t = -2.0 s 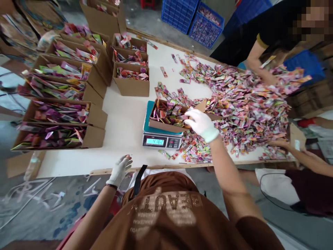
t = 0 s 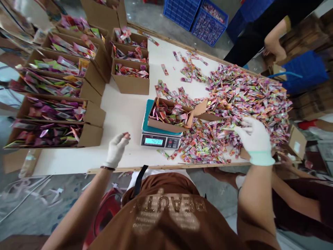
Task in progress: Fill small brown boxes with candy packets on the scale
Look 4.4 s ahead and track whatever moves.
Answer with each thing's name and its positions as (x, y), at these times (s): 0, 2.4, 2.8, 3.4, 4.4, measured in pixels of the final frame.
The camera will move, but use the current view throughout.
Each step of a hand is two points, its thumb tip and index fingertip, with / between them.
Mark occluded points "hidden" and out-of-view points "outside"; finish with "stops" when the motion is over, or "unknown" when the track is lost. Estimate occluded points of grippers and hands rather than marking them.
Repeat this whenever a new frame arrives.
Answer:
small brown candy box: (170, 116) (65, 104) (73, 98) (75, 100) (75, 100)
left hand: (130, 134)/(129, 133) (72, 110)/(71, 110) (85, 110)/(71, 97) (126, 131)/(123, 123) (120, 128)/(125, 122)
right hand: (235, 127)/(238, 120) (170, 125)/(170, 125) (165, 122)/(178, 90) (151, 101)/(155, 105) (267, 87)/(265, 92)

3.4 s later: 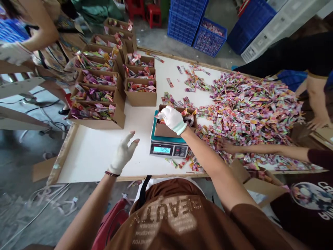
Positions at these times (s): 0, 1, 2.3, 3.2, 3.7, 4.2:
pink and orange candy packet: hidden (251, 108) (176, 126) hidden hidden hidden
left hand: (137, 140)/(134, 133) (133, 137)/(136, 132) (136, 142)/(137, 138) (173, 124)/(171, 125) (149, 131)/(147, 129) (155, 134)/(156, 132)
right hand: (159, 113)/(163, 115) (269, 93)/(268, 98) (235, 110)/(252, 94) (180, 128)/(177, 127) unknown

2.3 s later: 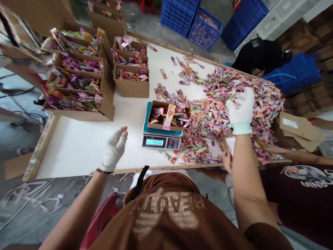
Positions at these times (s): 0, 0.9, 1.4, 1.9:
left hand: (126, 132)/(127, 129) (166, 115)/(164, 117) (140, 120)/(138, 118) (147, 124)/(148, 122)
right hand: (228, 101)/(244, 86) (173, 119)/(170, 118) unknown

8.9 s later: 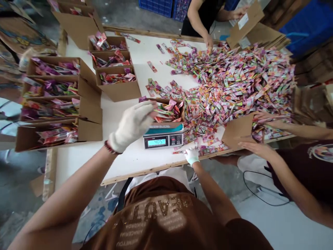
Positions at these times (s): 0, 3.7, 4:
left hand: (156, 116)/(158, 112) (141, 101)/(140, 101) (118, 102)/(126, 98)
right hand: (183, 151)/(185, 147) (193, 112)/(197, 107) (181, 107)/(183, 99)

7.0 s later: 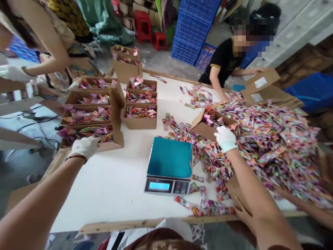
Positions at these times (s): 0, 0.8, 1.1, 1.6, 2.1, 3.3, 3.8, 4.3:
small brown candy box: (211, 125) (181, 167) stops
left hand: (100, 144)/(100, 143) (128, 197)/(126, 185) (136, 196)/(134, 183) (140, 202)/(138, 190) (139, 211)/(138, 198) (142, 190)/(142, 181) (178, 179)/(180, 170) (176, 182)/(177, 177)
right hand: (216, 133)/(217, 133) (202, 196)/(205, 190) unknown

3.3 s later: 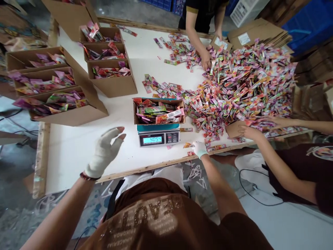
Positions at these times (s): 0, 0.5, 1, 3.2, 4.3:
small brown candy box: (159, 112) (159, 112) (159, 112) (64, 114) (63, 116)
left hand: (125, 135)/(124, 131) (147, 109)/(150, 105) (147, 114)/(150, 113) (94, 125)/(87, 117) (124, 163)/(123, 158)

